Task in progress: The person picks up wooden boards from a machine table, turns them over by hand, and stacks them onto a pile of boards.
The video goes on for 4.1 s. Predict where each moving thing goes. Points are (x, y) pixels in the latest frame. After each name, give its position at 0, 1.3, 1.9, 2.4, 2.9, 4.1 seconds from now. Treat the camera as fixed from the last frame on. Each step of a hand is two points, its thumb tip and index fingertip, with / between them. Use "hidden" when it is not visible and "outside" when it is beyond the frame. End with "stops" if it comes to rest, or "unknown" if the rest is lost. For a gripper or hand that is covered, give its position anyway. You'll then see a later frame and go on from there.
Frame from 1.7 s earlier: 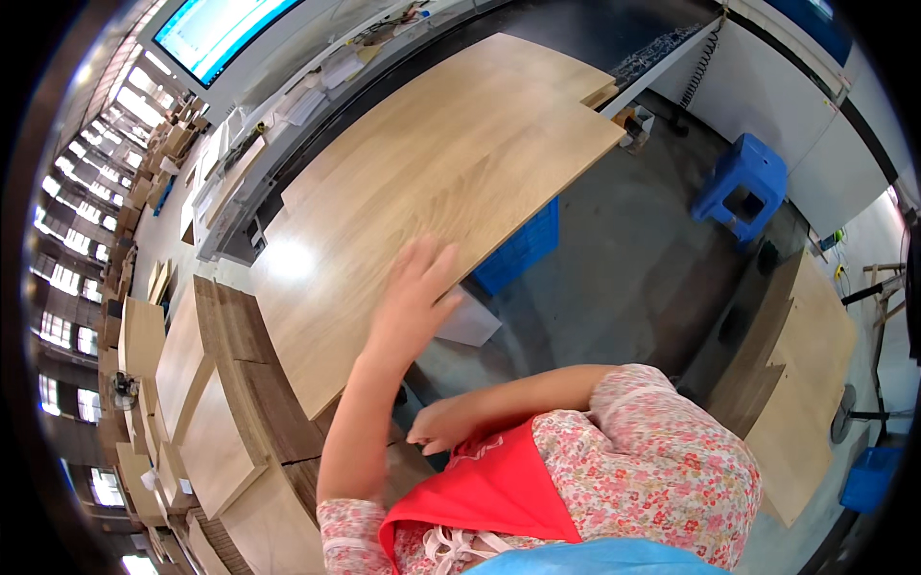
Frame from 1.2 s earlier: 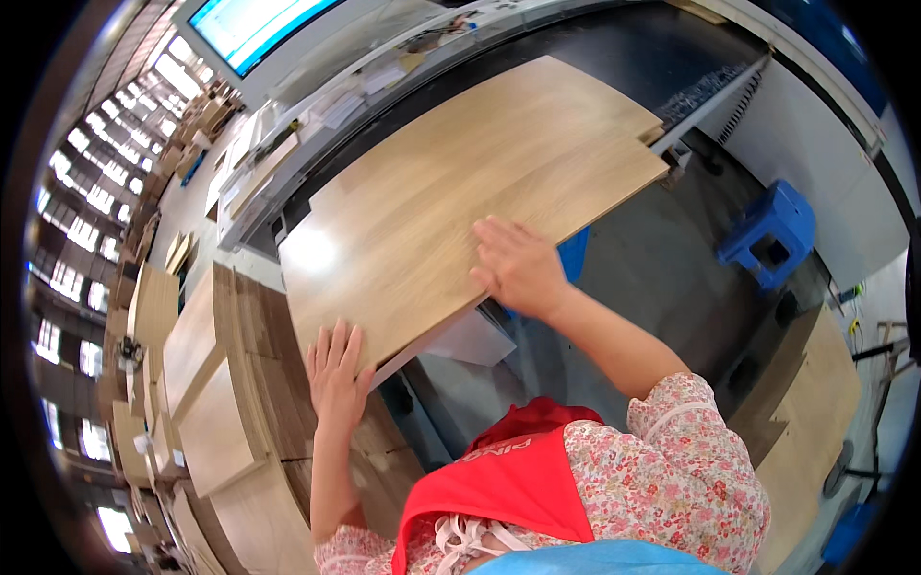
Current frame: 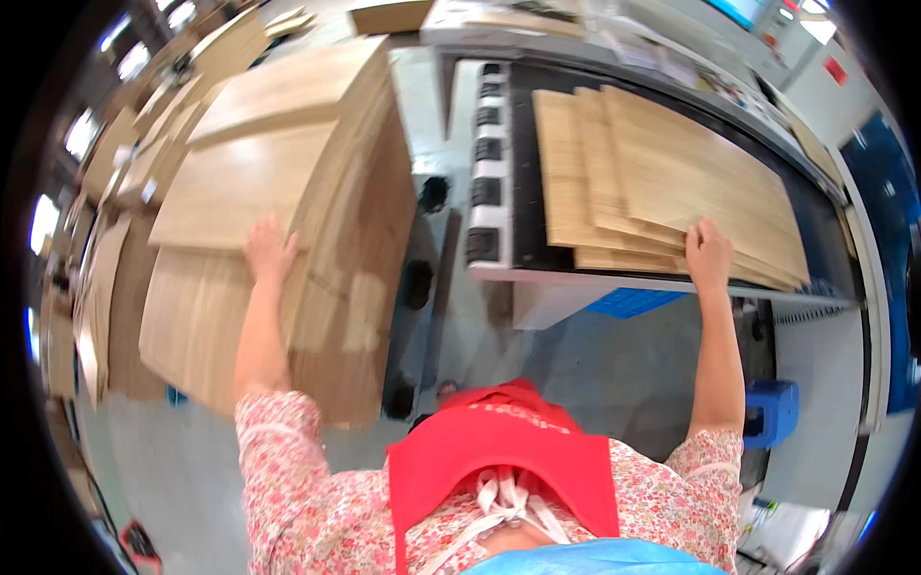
light oak wooden board: (242, 187) (306, 285) (326, 298) (314, 267) (401, 65) (758, 243)
left hand: (294, 237)/(270, 213) (303, 361)/(306, 346) (361, 345)/(363, 328) (342, 338)/(335, 314) (463, 226)/(423, 163) (676, 265)/(708, 250)
right hand: (691, 229)/(697, 232) (461, 342)/(450, 340) (533, 331)/(524, 324) (520, 318)/(521, 298) (511, 270)/(483, 291) (492, 328)/(475, 340)

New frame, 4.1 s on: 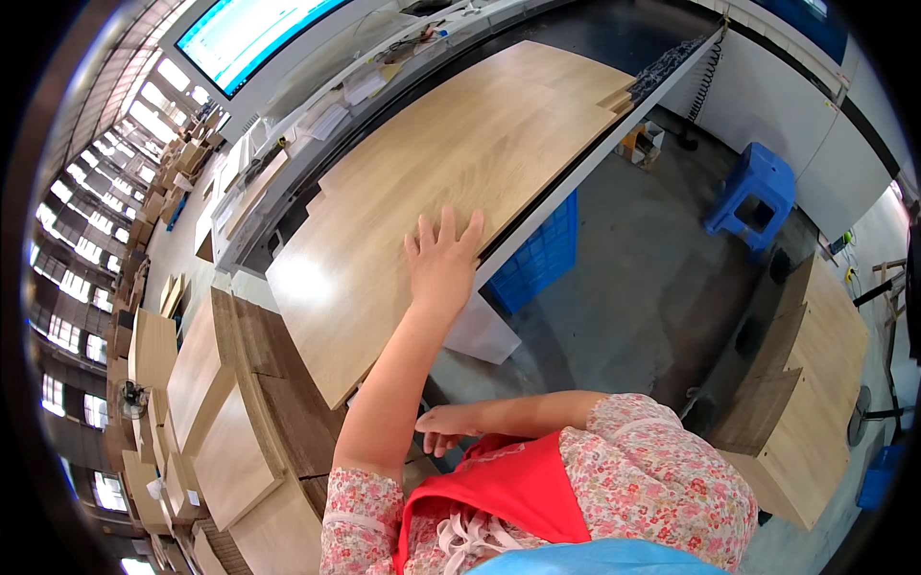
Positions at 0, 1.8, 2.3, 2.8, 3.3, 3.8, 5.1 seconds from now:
light oak wooden board: (424, 201) (313, 283) stops
light oak wooden board: (230, 460) (257, 469) (279, 475) (293, 473) (305, 450) (306, 430) (315, 146)
left hand: (467, 256)/(474, 212) (322, 478)/(305, 470) (366, 496)/(337, 488) (309, 534)/(311, 540) (297, 537)/(298, 543) (310, 508)/(301, 498) (182, 127)/(172, 139)
right hand: (415, 427)/(420, 441) (437, 456)/(440, 442) (352, 468)/(354, 476) (355, 458)/(361, 460) (384, 395)/(389, 399) (482, 357)/(472, 332) (651, 323)/(642, 327)

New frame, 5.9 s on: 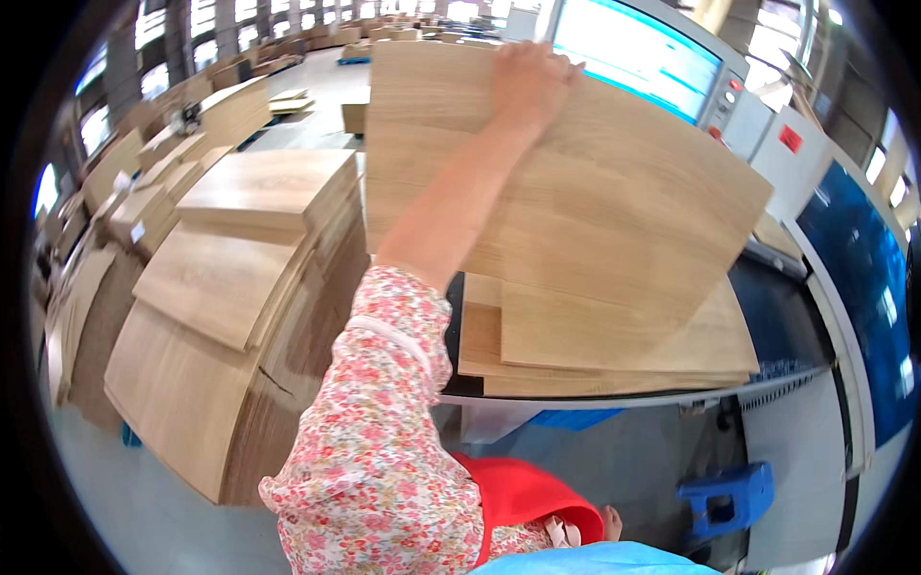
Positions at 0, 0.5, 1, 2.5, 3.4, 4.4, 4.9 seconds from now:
light oak wooden board: (561, 194) (537, 200) (565, 292) (642, 324) (627, 285) (618, 289) (618, 289)
light oak wooden board: (216, 280) (216, 280) (216, 280) (216, 280) (216, 280) (215, 298) (233, 360)
left hand: (577, 69)/(559, 71) (604, 103)/(572, 88) (615, 361)/(601, 344) (546, 388)/(567, 353) (616, 377)/(612, 352) (252, 372)/(237, 348) (307, 459)/(295, 438)
right hand: (609, 506)/(600, 508) (610, 484)/(604, 487) (705, 376)/(736, 347) (675, 346)/(675, 346) (668, 328)/(668, 318) (343, 455)/(331, 437) (333, 436)/(329, 448)

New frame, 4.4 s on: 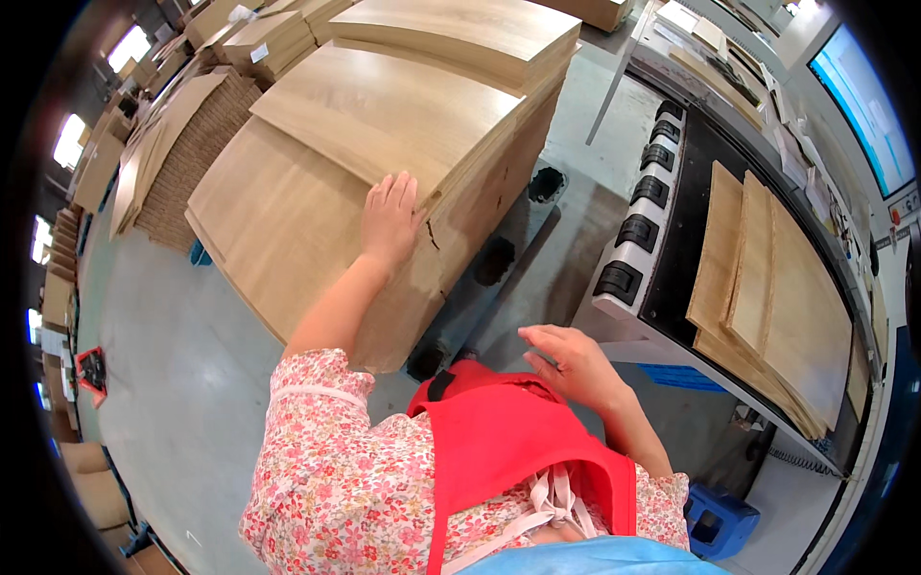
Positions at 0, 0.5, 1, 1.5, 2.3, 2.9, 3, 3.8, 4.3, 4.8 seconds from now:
light oak wooden board: (389, 115) (411, 196) (422, 209) (422, 220) (478, 221) (513, 204) (508, 168) (804, 386) (779, 377) (766, 373)
left hand: (421, 212)/(411, 179) (470, 337)/(470, 311) (428, 333)/(419, 327) (388, 277)/(401, 272) (366, 285)/(394, 270) (414, 257)/(423, 225) (431, 239)/(427, 196) (743, 422)/(778, 414) (716, 412)/(745, 406) (666, 356)/(703, 343)
right hand: (536, 355)/(531, 330) (508, 318)/(489, 326) (500, 316)/(484, 319) (540, 335)/(524, 332) (608, 340)/(585, 336) (624, 345)/(600, 341) (614, 339)/(590, 338) (769, 426)/(774, 405) (741, 423)/(743, 403) (740, 424)/(738, 401)

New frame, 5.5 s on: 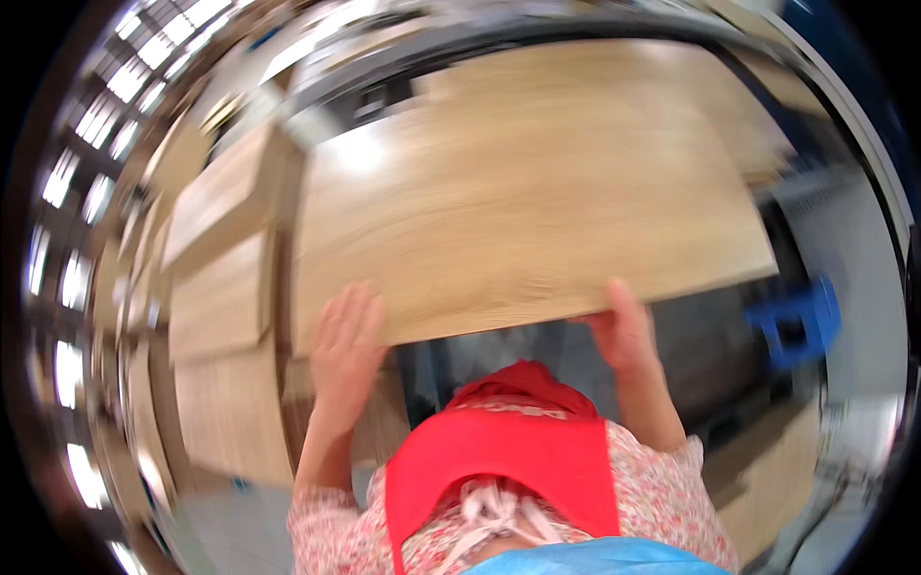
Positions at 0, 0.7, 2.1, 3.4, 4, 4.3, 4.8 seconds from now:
light oak wooden board: (518, 208) (440, 239) (579, 262) (529, 37) (577, 118) (592, 115) (596, 99)
left hand: (373, 342)/(377, 299) (318, 344)/(298, 321) (298, 283)/(293, 255) (211, 138)/(222, 135) (368, 143)/(360, 136) (439, 118)/(424, 106) (411, 155)/(400, 142)
right hand: (613, 280)/(589, 268) (644, 274)/(618, 256) (590, 405)/(567, 371) (589, 133)/(596, 95) (582, 142)/(592, 148) (634, 121)/(635, 130) (603, 142)/(609, 131)

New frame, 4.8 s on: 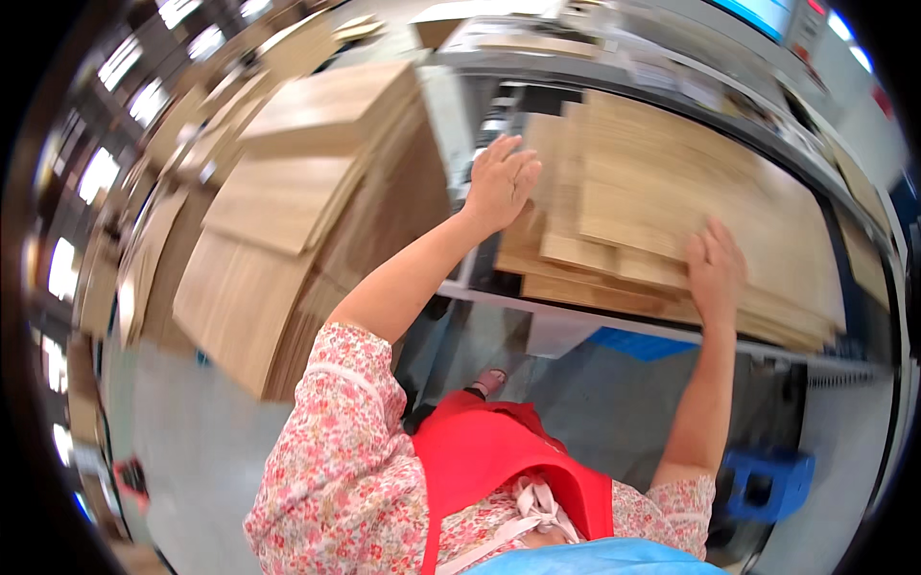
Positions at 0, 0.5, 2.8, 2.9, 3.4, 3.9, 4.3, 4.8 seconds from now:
light oak wooden board: (705, 201) (666, 179) stops
light oak wooden board: (276, 198) (260, 210) (274, 262) (266, 264) (266, 260) (228, 283) (194, 258) (220, 214)
left hand: (526, 169)/(519, 153) (303, 241)/(289, 230) (313, 311)/(319, 310) (313, 312)/(320, 311) (310, 308)/(323, 304) (246, 314)/(257, 305) (209, 258)/(229, 248) (292, 282)/(320, 270)
right hand: (693, 240)/(701, 232) (721, 241)/(725, 227) (397, 324)/(394, 327) (399, 323)/(395, 325) (429, 309)/(428, 306) (398, 311)/(384, 275) (354, 253)/(347, 240) (348, 196)/(368, 175)

